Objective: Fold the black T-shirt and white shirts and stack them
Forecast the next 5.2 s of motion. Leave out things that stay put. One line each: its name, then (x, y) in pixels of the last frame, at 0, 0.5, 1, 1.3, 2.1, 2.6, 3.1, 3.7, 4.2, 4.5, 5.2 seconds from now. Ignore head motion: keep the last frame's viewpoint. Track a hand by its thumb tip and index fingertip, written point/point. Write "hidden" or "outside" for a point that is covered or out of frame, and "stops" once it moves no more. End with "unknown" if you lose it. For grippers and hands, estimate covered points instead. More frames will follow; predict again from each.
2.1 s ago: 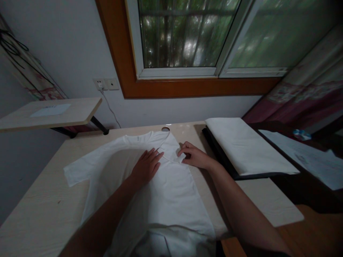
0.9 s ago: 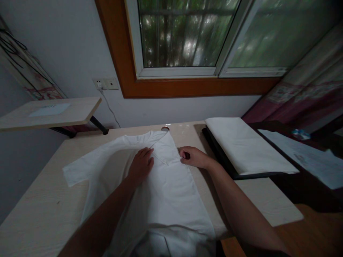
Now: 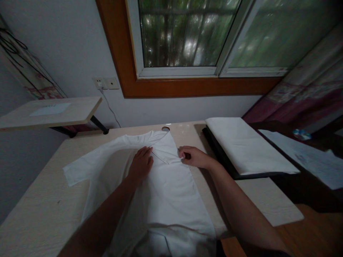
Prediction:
left hand: (151, 157)/(154, 149) (151, 157)/(154, 148) (150, 156)/(153, 148) (154, 159)/(159, 151) (161, 168)/(166, 160) (143, 155)/(146, 148) (141, 157)/(138, 146) (127, 148)/(124, 140) (104, 151)/(104, 143) (84, 155)/(82, 150) (81, 161)/(76, 163)
right hand: (184, 160)/(182, 160) (174, 162)/(172, 162) (173, 162)/(173, 163) (173, 154)/(168, 152) (163, 142)/(165, 134) (158, 147)/(161, 138) (165, 149)/(167, 139) (164, 145)/(169, 136) unknown

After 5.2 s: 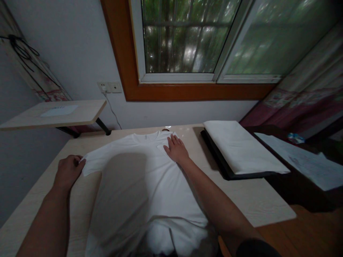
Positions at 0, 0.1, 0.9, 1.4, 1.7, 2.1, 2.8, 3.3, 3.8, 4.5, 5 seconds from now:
left hand: (85, 160)/(80, 162) (87, 159)/(82, 158) (113, 157)/(112, 145) (100, 157)/(101, 153) (103, 159)/(104, 154) (103, 160)/(104, 155) (110, 163)/(111, 156) (113, 169)/(115, 162) (113, 169)/(111, 166) (109, 170)/(110, 168) (121, 163)/(126, 155)

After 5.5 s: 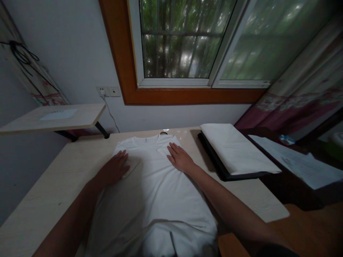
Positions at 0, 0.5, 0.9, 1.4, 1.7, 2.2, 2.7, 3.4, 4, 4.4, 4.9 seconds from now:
white T-shirt: (149, 195) (151, 192) (154, 184) (156, 181) (154, 181) (154, 180) (153, 178) (151, 181) (152, 184) (153, 184) (150, 178)
left hand: (128, 166)/(128, 155) (134, 156)/(130, 147) (135, 149)/(132, 141) (132, 145)/(133, 139) (133, 155)/(133, 150) (134, 158)/(131, 149) (133, 151)/(133, 143) (148, 157)/(147, 147) (139, 162)/(138, 153) (133, 167)/(133, 156) (133, 159)/(133, 150)
right hand: (169, 156)/(168, 147) (169, 152)/(169, 143) (168, 145)/(168, 137) (170, 143)/(169, 138) (176, 155)/(174, 147) (176, 153)/(175, 144) (175, 146)/(174, 138) (156, 156)/(154, 145) (174, 156)/(174, 147) (181, 159)/(181, 149) (177, 153)/(178, 144)

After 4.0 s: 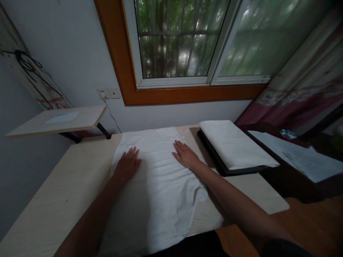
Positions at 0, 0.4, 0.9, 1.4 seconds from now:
left hand: (140, 160)/(139, 151) (135, 165)/(134, 155) (134, 158)/(134, 149) (133, 157)/(134, 149)
right hand: (174, 154)/(174, 144) (181, 156)/(181, 146) (177, 150)/(177, 142) (181, 173)/(179, 169)

